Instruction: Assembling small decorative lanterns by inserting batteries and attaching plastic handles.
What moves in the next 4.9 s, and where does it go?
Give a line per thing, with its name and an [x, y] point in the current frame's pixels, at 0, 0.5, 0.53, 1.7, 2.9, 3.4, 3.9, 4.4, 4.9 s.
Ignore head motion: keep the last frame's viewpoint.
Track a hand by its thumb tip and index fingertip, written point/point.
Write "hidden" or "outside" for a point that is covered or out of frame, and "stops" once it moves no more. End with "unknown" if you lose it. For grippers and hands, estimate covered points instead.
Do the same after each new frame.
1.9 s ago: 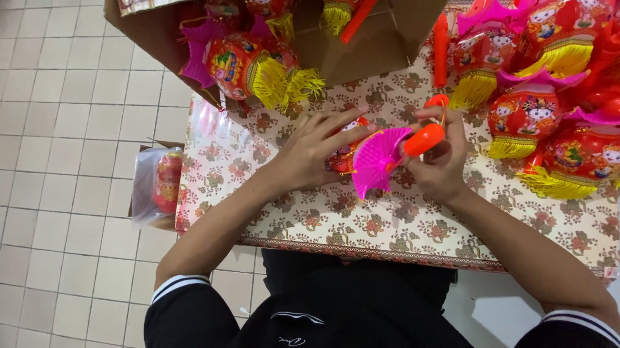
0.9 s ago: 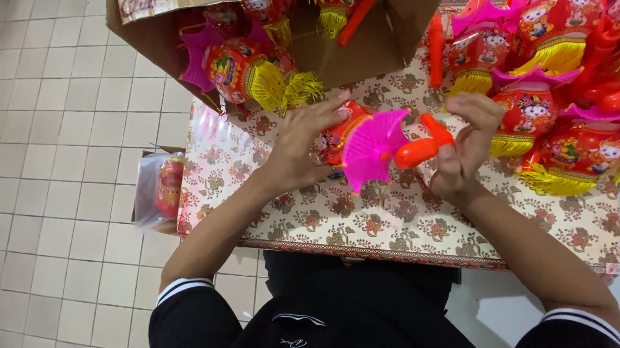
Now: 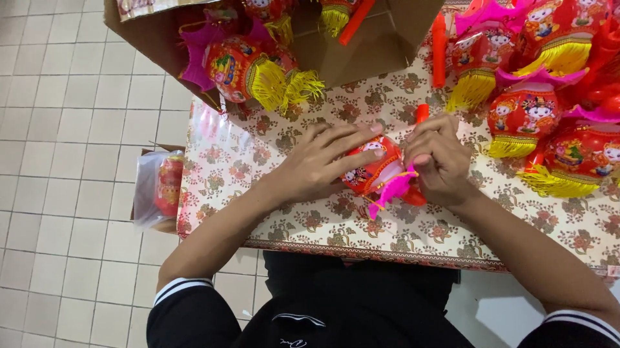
red lantern with pink roof and yellow tassel: [376, 170] [375, 168] [375, 168] [330, 101] [354, 122] [385, 131] [402, 112] [420, 98] [420, 96]
left hand: [356, 178]/[381, 154] [354, 179]/[380, 152] [353, 178]/[380, 153] [337, 147]/[304, 82] [350, 153]/[335, 96] [361, 175]/[353, 103] [358, 157]/[360, 154] [365, 161]/[358, 149] [360, 160]/[362, 160]
right hand: [419, 162]/[408, 167] [418, 159]/[405, 164] [420, 159]/[405, 164] [395, 123]/[408, 107] [386, 157]/[399, 113] [385, 173]/[411, 125] [440, 132]/[430, 97] [453, 121]/[435, 106] [457, 117]/[441, 98]

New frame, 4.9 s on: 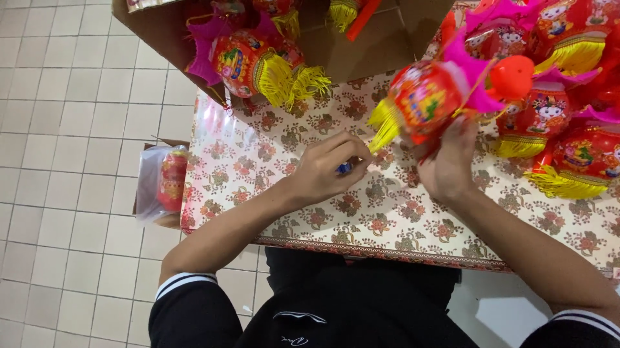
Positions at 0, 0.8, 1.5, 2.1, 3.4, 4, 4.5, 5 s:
red lantern with pink roof and yellow tassel: [431, 97] [451, 91] [380, 130] [391, 132] outside [612, 102] outside [592, 101]
left hand: [368, 161]/[370, 161] [357, 149]/[361, 145] [370, 172]/[356, 107] [362, 138]/[374, 101] [605, 107]/[609, 62] [553, 129]/[557, 109] [559, 133]/outside [542, 133]/[601, 96]
right hand: [469, 119]/[451, 99] [488, 110]/[461, 96] [441, 149]/[413, 113] [458, 106]/[479, 105] outside [579, 113]/outside [595, 117]/outside [572, 107]/[613, 92]

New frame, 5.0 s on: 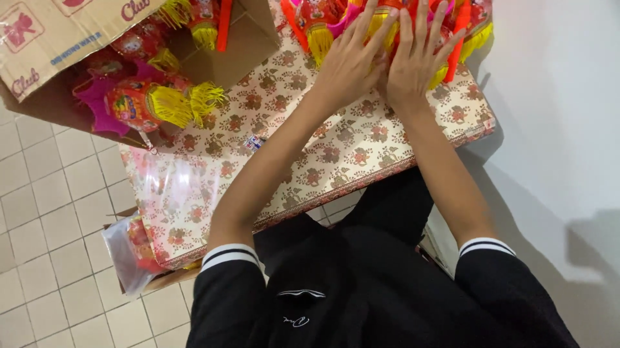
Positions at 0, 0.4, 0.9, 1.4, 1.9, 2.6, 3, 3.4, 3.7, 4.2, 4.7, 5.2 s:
red lantern with pink roof and yellow tassel: [387, 19] [375, 1] stops
red lantern with pink roof and yellow tassel: [134, 104] [134, 104] [134, 104] [138, 103] [199, 88] [235, 84] [248, 73] [249, 99] [269, 103] [302, 72] [299, 84] [285, 69]
orange plastic handle tube: hidden hidden hidden hidden hidden hidden hidden hidden hidden [195, 82] [194, 94] [165, 94]
left hand: [384, 55]/[392, 14] [311, 78]/[313, 63] [153, 103]/[159, 101] [176, 98]/[129, 91] [231, 92]/[205, 82] [224, 113]/[199, 102] [235, 105]/[185, 93] [185, 98]/[155, 92] [191, 99]/[157, 89] [216, 97]/[190, 76] [196, 97]/[188, 86] [168, 96]/[158, 85]
right hand: [393, 28]/[404, 7] [363, 51]/[362, 42] [271, 99]/[269, 99] [253, 109]/[250, 107] [242, 130]/[244, 76] [253, 105]/[256, 56] [272, 82]/[263, 45] [268, 105]/[249, 73] [293, 99]/[276, 81] [325, 66]/[298, 52] [322, 64]/[285, 58] [312, 56]/[302, 69]

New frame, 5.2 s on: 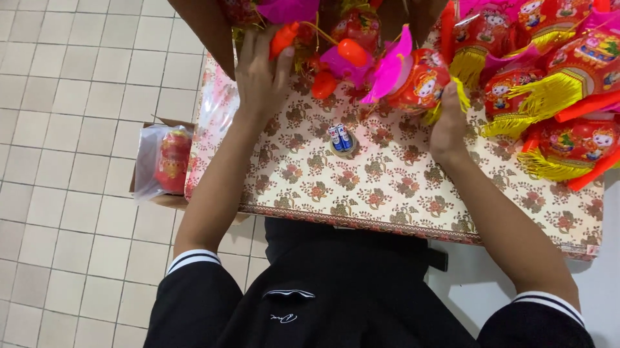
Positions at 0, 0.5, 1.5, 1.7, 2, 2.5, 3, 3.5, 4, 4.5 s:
red lantern with pink roof and yellow tassel: [417, 79] [437, 73] [418, 94] [422, 97] [424, 101] [432, 106] [452, 106] stops
orange plastic handle tube: [283, 41] [317, 93] [335, 110] [337, 113] [338, 120] [341, 101] [359, 128] [360, 127] [361, 131] [360, 133]
left hand: [286, 45]/[280, 27] [330, 97]/[320, 78] [344, 122]/[347, 115] [344, 125]/[350, 120] [345, 131]/[352, 127] [347, 107]/[347, 95] [360, 139]/[361, 121] [364, 137]/[359, 119] [363, 142]/[359, 123] [362, 146]/[356, 125]
right hand: [453, 82]/[426, 87] [478, 76]/[455, 74] [438, 94]/[432, 77] [447, 94]/[435, 76] [452, 94]/[437, 71] [444, 93]/[439, 80] [364, 135]/[367, 109] [370, 134]/[372, 115] [367, 139]/[371, 119] [366, 140]/[370, 121]

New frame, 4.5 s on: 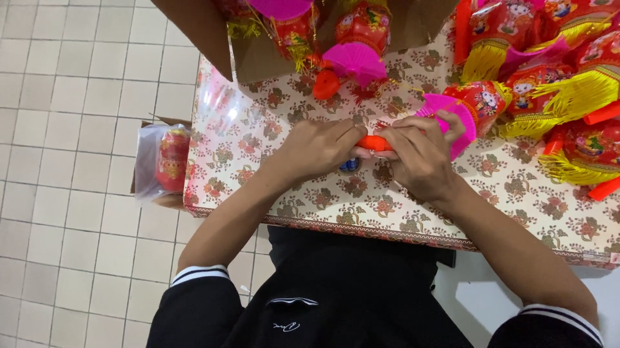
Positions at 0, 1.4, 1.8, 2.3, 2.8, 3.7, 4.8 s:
red lantern with pink roof and yellow tassel: [472, 110] [477, 111] [478, 112] [477, 111] [479, 112] [484, 113] [484, 114]
left hand: [369, 156]/[362, 132] [366, 147]/[367, 125] [365, 153]/[369, 128] [367, 146]/[363, 130] [369, 152]/[369, 130] [367, 142]/[365, 129] [370, 149]/[366, 128]

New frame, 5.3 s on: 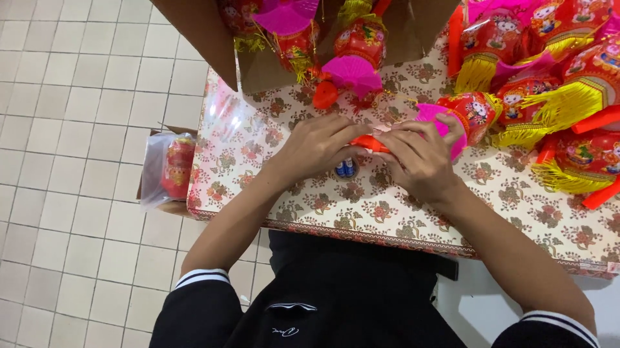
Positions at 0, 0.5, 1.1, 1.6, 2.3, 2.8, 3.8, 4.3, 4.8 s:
orange plastic handle tube: [360, 142] [363, 146] [361, 146] [343, 115] [348, 126] [347, 132] [355, 141] stops
blue and white battery: [349, 167] [349, 167] [349, 167] [349, 167] [349, 167] [348, 167] [383, 142] [379, 145] [373, 146]
blue and white battery: [340, 168] [340, 168] [340, 168] [340, 168] [340, 168] [343, 171] [389, 152] [387, 155] [381, 156]
left hand: [364, 151]/[367, 130] [366, 156]/[367, 134] [363, 153]/[360, 141] [345, 122]/[340, 117] [346, 127]/[339, 129] [352, 134]/[343, 132] [360, 149]/[360, 129] stops
right hand: [374, 151]/[377, 136] [370, 152]/[372, 140] [369, 150]/[369, 143] [377, 153]/[371, 148] [336, 174]/[336, 161] [351, 172]/[354, 167] [382, 149]/[399, 145] [379, 151]/[385, 143] [375, 151]/[376, 144]

